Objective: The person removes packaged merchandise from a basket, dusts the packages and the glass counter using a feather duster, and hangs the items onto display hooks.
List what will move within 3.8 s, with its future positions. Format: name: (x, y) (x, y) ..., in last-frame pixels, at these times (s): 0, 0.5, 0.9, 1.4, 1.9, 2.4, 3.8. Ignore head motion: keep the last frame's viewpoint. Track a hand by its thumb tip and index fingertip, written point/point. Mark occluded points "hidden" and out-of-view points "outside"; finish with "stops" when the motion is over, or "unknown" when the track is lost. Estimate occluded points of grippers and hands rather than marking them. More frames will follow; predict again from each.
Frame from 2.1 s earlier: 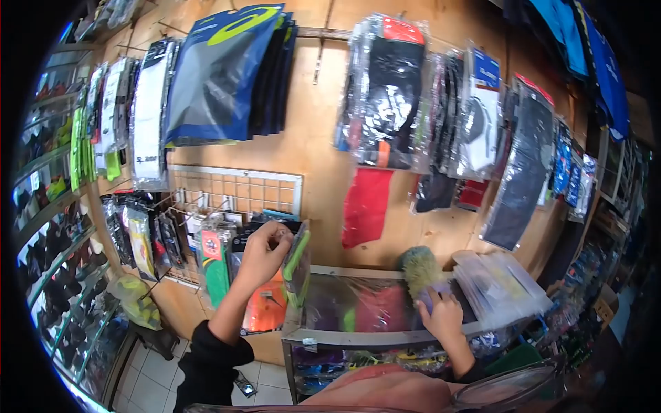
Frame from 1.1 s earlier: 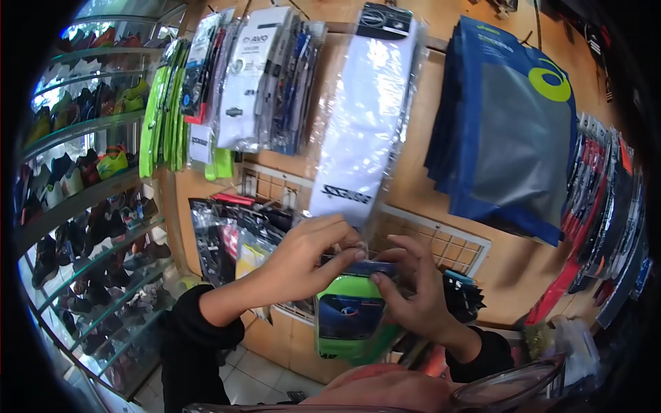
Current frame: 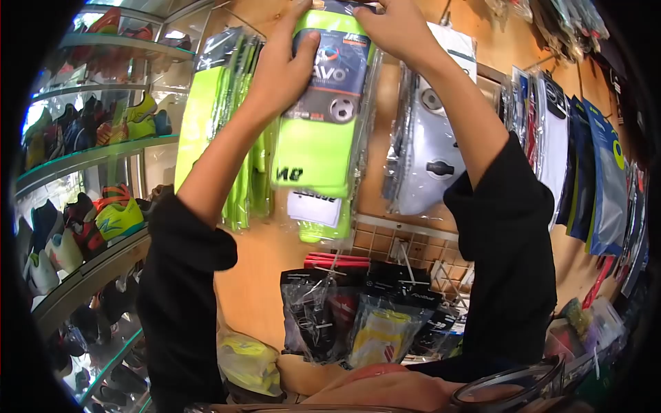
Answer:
neon green socks in plastic package: (325, 98) (342, 73) (358, 87) (372, 87) (381, 82) (390, 100) (354, 128)
left hand: (315, 38)/(304, 1) (313, 8)/outside (319, 22)/(313, 6) (324, 42)/(290, 20) (320, 84)/(310, 82) (295, 103)/(299, 94) (266, 395)/(277, 398)
right hand: (366, 8)/outside outside (354, 8)/outside (353, 12)/outside (327, 81)/(378, 55) (309, 109)/(365, 92) outside

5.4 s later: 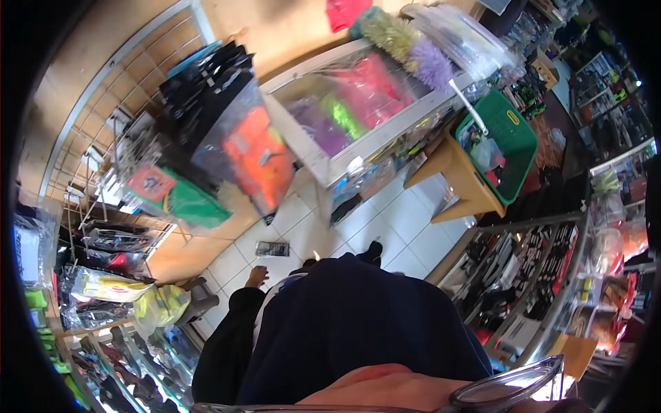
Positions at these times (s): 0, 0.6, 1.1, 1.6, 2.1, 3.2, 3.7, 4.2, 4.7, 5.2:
black socks in clear plastic package: hidden hidden (458, 146) (458, 146) (467, 138) (473, 74) (405, 90) (411, 87) (404, 91) (406, 90)
left hand: (267, 271)/(269, 272) (338, 250)/(335, 252) (367, 218)/(363, 222) (401, 196)/(395, 200) (401, 200)/(395, 204) (460, 93)/(435, 79) (373, 119)/(361, 101) (396, 122)/(386, 98) (389, 128)/(384, 107) (391, 128)/(383, 108)
right hand: (386, 273)/(387, 272) (477, 173)/(477, 173) (479, 139)/(480, 138) (456, 155)/(469, 157) (471, 146)/(474, 146) (487, 103)/(492, 90) (452, 114)/(447, 103) (415, 115)/(409, 106) (399, 119)/(400, 114) (400, 120)/(401, 114)

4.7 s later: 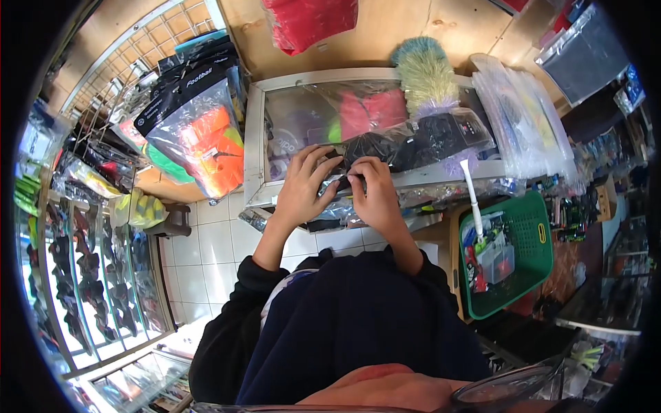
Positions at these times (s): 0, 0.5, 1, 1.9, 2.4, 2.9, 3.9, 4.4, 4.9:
left hand: (335, 183)/(338, 157) (335, 184)/(336, 158) (327, 174)/(317, 152) (330, 178)/(332, 160) (328, 175)/(331, 156) (329, 167)/(328, 138) (332, 151)/(327, 147) (335, 151)/(329, 148) (337, 151)/(329, 147)
right hand: (352, 178)/(353, 174) (351, 180)/(355, 174) (349, 174)/(354, 169) (349, 172)/(352, 167) (355, 173)/(362, 160) (351, 173)/(357, 165) (355, 172)/(358, 161) stops

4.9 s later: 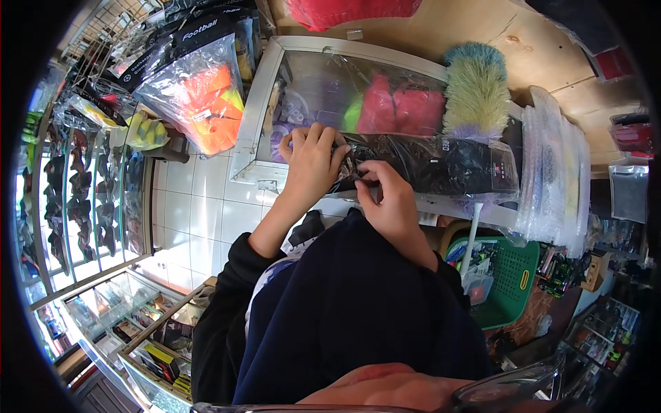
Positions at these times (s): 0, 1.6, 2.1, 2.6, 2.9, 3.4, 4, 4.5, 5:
black socks in clear plastic package: (426, 165) (428, 167) (429, 166) (427, 166) (429, 166) (431, 168) (431, 168) (426, 170) (359, 142)
right hand: (360, 182)/(363, 171) (371, 211)/(359, 184) (364, 201)/(356, 174) (365, 204)/(355, 180) (359, 201)/(353, 179) (364, 209)/(358, 184) (388, 214)/(388, 210) (466, 191)/(454, 202) (422, 119)/(427, 115)

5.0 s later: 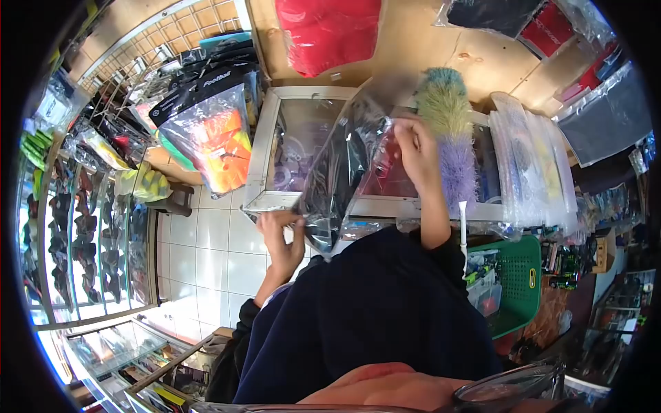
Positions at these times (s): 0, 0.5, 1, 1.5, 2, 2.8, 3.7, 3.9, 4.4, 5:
black socks in clear plastic package: (349, 160) (342, 165) (339, 165) (339, 172) (336, 168) (337, 167) (338, 168) (337, 170) (336, 172) (334, 183)
left hand: (301, 219)/(297, 217) (298, 224)/(293, 220) (301, 231)/(297, 228) (307, 237)/(304, 237) (311, 245)/(308, 240) (317, 246)/(314, 239) (315, 249)/(314, 244) (312, 248)/(310, 242) (307, 248)/(306, 244) (281, 254)/(300, 240)
right hand: (394, 134)/(398, 131) (349, 253)/(353, 248) (341, 258)/(350, 251) (353, 256)/(357, 248) (361, 251)/(363, 249) (340, 250)/(336, 245) (338, 258)/(333, 250) (353, 260)/(353, 244) (330, 274)/(332, 266) (336, 280)/(334, 277)

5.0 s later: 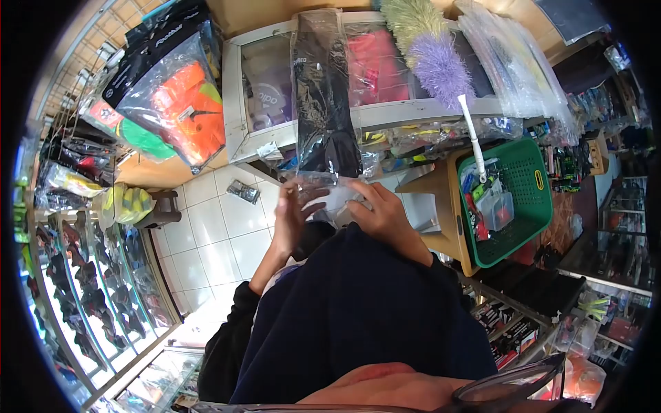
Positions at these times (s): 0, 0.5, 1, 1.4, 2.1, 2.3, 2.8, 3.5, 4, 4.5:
black socks in clear plastic package: (324, 98) (326, 111) (333, 128) (336, 115) (314, 73) (315, 68) (319, 61) (349, 32) (309, 88) (346, 68)
multicolored feather duster: (432, 50) (432, 50) (432, 50) (432, 50) (432, 50) (432, 50) (432, 50) (430, 48) (383, 89) (409, 84)
left hand: (287, 194)/(302, 177) (319, 199)/(328, 194) (318, 206)/(322, 198) (294, 199)/(285, 178) (307, 149)/(298, 133) (334, 150)/(336, 119) (355, 139)/(334, 94) (279, 77)/(273, 55) (261, 92)/(228, 84) (274, 98)/(256, 85)
right hand: (357, 207)/(354, 203) (354, 205)/(350, 197) (370, 220)/(368, 212) (372, 190)/(374, 188) (353, 120)/(365, 132) (353, 118)/(366, 130) (355, 120)/(362, 132) (453, 96)/(466, 78) (454, 141)/(455, 120) (458, 149)/(457, 128)

